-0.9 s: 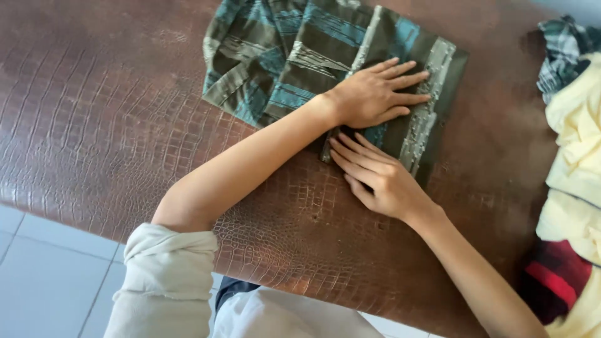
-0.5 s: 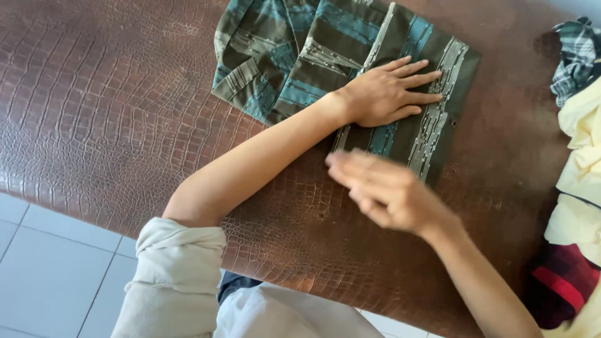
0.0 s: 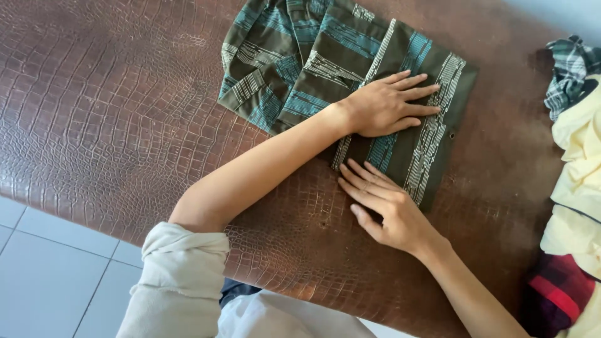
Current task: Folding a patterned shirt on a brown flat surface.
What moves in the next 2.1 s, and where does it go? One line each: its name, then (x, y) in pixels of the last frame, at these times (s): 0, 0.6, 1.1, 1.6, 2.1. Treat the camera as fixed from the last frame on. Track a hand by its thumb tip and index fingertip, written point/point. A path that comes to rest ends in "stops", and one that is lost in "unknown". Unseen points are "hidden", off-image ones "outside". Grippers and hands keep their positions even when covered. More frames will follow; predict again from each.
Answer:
right hand: (350, 205)/(338, 184) (359, 197)/(345, 190) (362, 205)/(346, 184) (407, 182)/(405, 153) (396, 183)/(392, 153)

